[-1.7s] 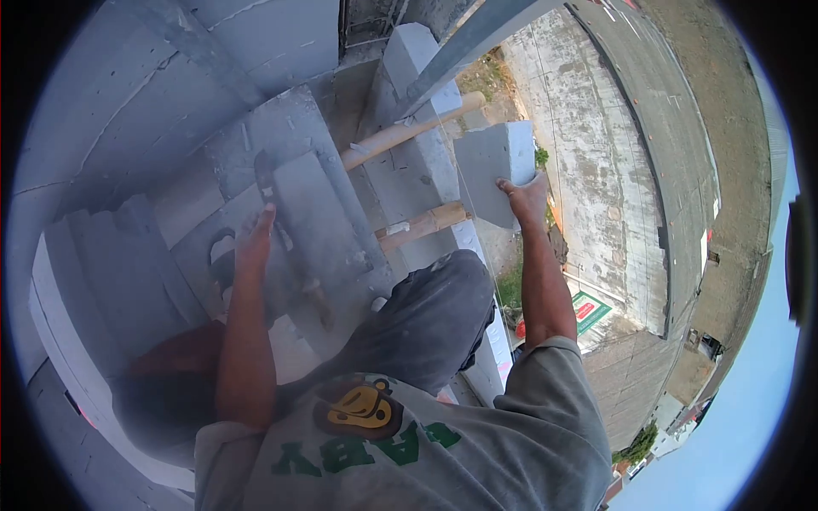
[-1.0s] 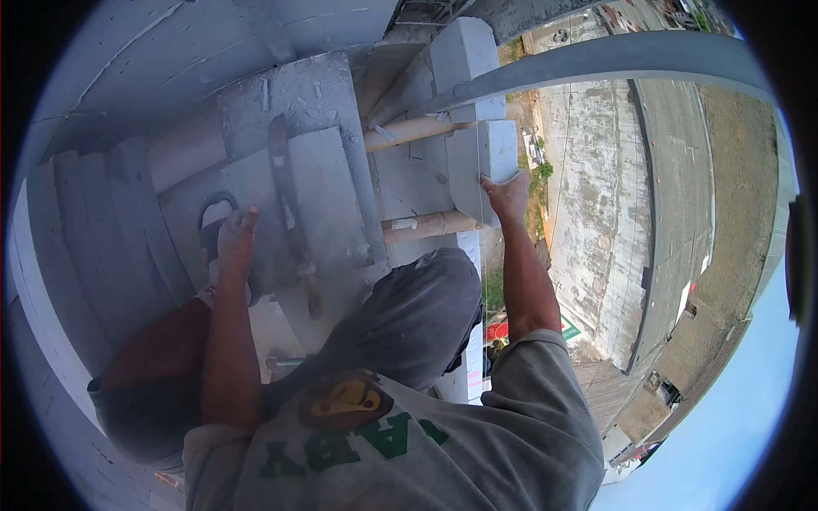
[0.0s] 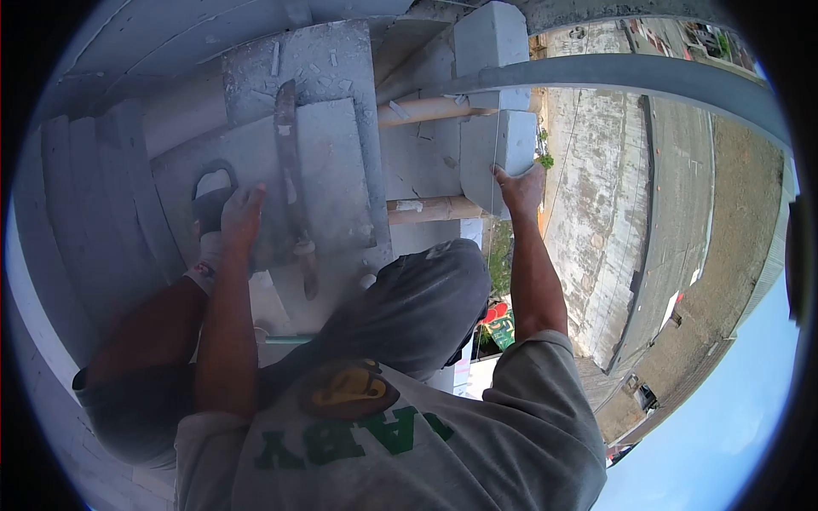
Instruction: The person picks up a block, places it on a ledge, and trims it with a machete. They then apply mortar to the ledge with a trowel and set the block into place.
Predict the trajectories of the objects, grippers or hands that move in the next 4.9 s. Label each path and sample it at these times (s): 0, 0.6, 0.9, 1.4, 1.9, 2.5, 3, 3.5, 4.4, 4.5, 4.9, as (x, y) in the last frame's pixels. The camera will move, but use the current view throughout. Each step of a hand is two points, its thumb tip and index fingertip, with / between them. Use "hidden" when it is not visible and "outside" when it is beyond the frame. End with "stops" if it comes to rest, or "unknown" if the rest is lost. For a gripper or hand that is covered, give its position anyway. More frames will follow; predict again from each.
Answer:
small pale grey concrete block: (498, 158) (498, 158) (498, 158) (498, 158) (501, 162) (501, 162) (499, 162) (495, 142) stops
left hand: (262, 188)/(261, 196) (282, 183)/(277, 190) (272, 190)/(271, 194) (269, 206)/(275, 189) (287, 176)/(276, 180) (346, 153)/(329, 143) (328, 179)/(314, 170) (293, 188)/(274, 173) (286, 199)/(272, 192) (289, 200)/(274, 191) (297, 197)/(281, 182)
right hand: (492, 169)/(527, 169) (496, 179)/(532, 167) (497, 178)/(531, 165) (494, 179)/(531, 167) (537, 186)/(547, 182) (528, 263)/(524, 258) (545, 229)/(548, 222) (510, 189)/(536, 181) (503, 183)/(541, 169) (504, 176)/(538, 166) (525, 168)/(539, 177)

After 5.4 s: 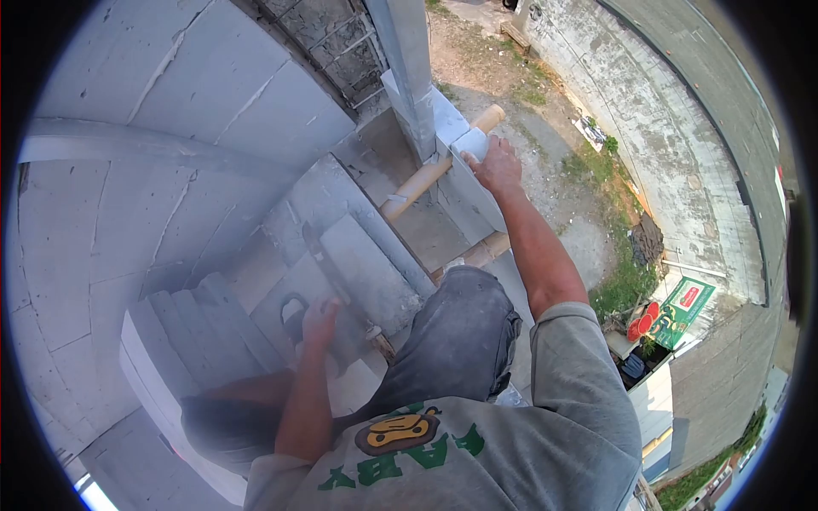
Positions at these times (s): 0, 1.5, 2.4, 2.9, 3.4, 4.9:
small pale grey concrete block: (478, 171) (425, 220) (300, 277) (320, 258) (313, 260) (310, 259)
machete: (343, 294) (343, 294) (366, 263) (308, 235) (308, 235) (236, 242)
left hand: (336, 301)/(330, 300) (349, 290)/(372, 267) (276, 313)/(237, 280) (299, 295)/(267, 269) (296, 300)/(251, 282) (279, 295)/(249, 285)
right hand: (464, 157)/(494, 139) (515, 236)/(498, 213) (372, 278)/(377, 275) (354, 268)/(346, 243) (348, 254)/(344, 244) (278, 254)/(268, 242)

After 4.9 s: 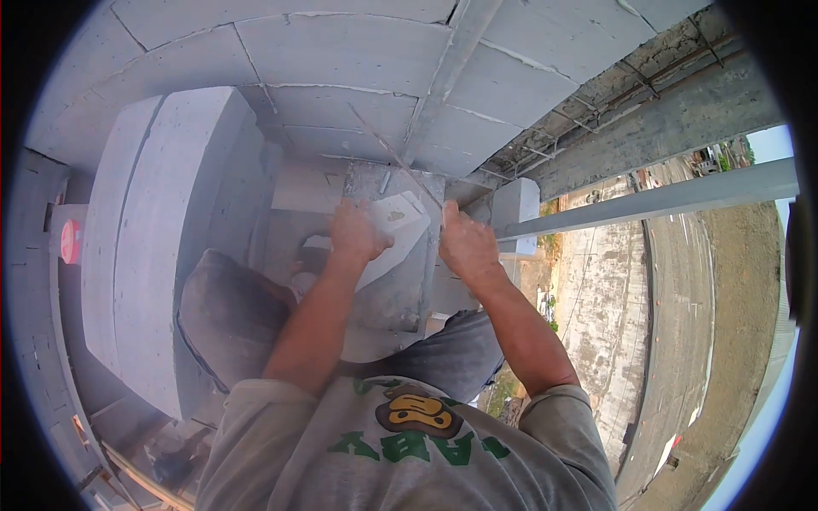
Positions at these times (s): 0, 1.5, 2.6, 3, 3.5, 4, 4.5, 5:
machete: (419, 185) (413, 213) (414, 208) (404, 203) (407, 210) (413, 213) (420, 209) (481, 235)
left hand: (388, 241)/(364, 208) (379, 245)/(352, 216) (377, 237)/(351, 207) (379, 243)/(353, 215) (380, 245)/(353, 216) (379, 245)/(351, 217) (379, 243)/(353, 213) (368, 250)/(347, 212)
right hand: (452, 230)/(453, 217) (439, 244)/(439, 234) (444, 233)/(446, 220) (438, 236)/(439, 224) (435, 234)/(440, 225) (440, 242)/(441, 230) (443, 235)/(447, 225) (482, 242)/(478, 255)

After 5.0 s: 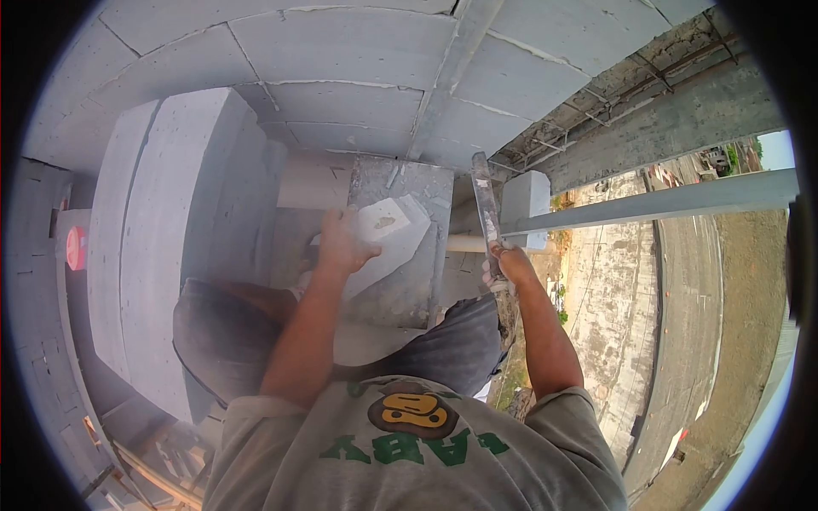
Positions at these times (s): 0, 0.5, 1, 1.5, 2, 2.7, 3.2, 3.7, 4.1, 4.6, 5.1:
small pale grey concrete block: (389, 236) (392, 247) (385, 250) (388, 248) (384, 247) (386, 249) (381, 251) (383, 252) (387, 251) stops
machete: (491, 236) (490, 246) (442, 263) (467, 253) (480, 245) (487, 244) (434, 262) (435, 255) (421, 243) (425, 240) (429, 229)
left hand: (376, 251)/(353, 211) (377, 266)/(357, 225) (373, 270)/(353, 226) (372, 264)/(353, 221) (367, 270)/(348, 226) (373, 272)/(354, 228) (370, 269)/(351, 225) (373, 264)/(354, 222) (377, 269)/(359, 227) stops
right hand: (492, 240)/(488, 253) (482, 240)/(478, 252) (458, 250)/(453, 259) (466, 246)/(464, 261) (479, 233)/(470, 245) (482, 227)/(477, 236) (429, 259)/(432, 274) (433, 253)/(436, 262) (431, 269)/(438, 255) (436, 275)/(442, 255) (446, 265)/(449, 250)

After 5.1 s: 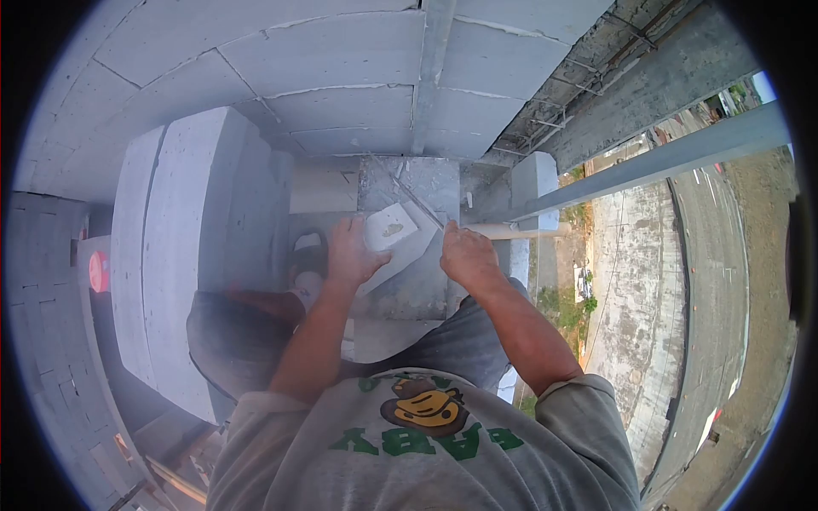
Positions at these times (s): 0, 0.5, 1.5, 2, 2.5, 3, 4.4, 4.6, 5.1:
small pale grey concrete block: (395, 240) (394, 242) (394, 241) (382, 243) (376, 239) (381, 240) (367, 238) stops
machete: (431, 216) (435, 218) (448, 251) (424, 208) (492, 225) (462, 218) (423, 182) (428, 180) (417, 187)
left hand: (387, 259)/(366, 220) (387, 260)/(365, 224) (387, 255)/(360, 222) (376, 250)/(338, 249) (367, 242)/(334, 242) (375, 244)/(340, 237) (378, 248)/(343, 230) (378, 243)/(346, 221) (402, 240)/(401, 211)
right hand: (451, 250)/(453, 235) (457, 246)/(457, 237) (451, 251)/(450, 259) (440, 219)/(445, 232) (495, 226)/(499, 237) (480, 221)/(485, 220) (434, 190)/(441, 189) (436, 206)/(445, 196) (416, 249)/(411, 203)

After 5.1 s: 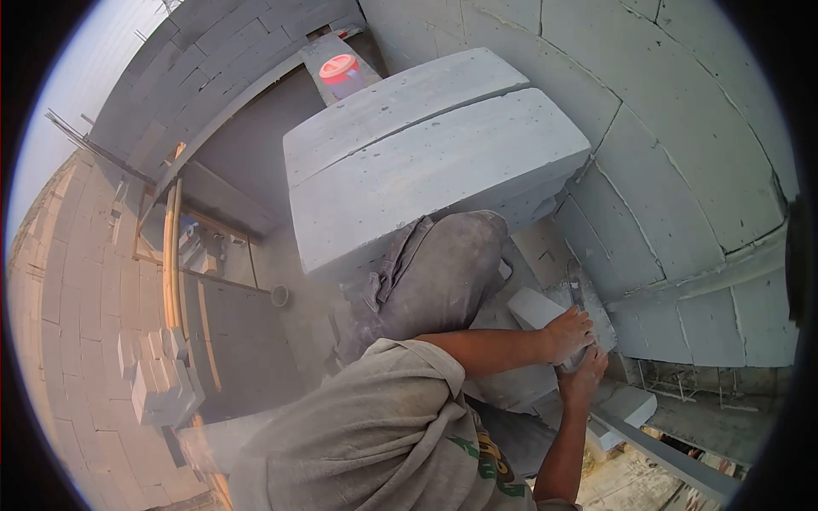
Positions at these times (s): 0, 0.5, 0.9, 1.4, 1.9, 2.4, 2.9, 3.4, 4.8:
small pale grey concrete block: (547, 324) (578, 354) (597, 365) (579, 411) (583, 406) (590, 371) (596, 364) hidden hidden
left hand: (563, 353)/(584, 338) (557, 359)/(607, 342) (609, 348)/(647, 351) (579, 389)/(606, 390) (592, 401)/(614, 391) (593, 358)/(619, 353) (603, 359)/(624, 348) unknown
right hand: (560, 367)/(595, 343) (556, 386)/(589, 383) (568, 388)/(594, 395) (556, 431)/(571, 434) (488, 489)/(489, 489) (542, 440)/(547, 447) (563, 433)/(572, 442) (536, 428)/(534, 423) (302, 440)/(300, 437)

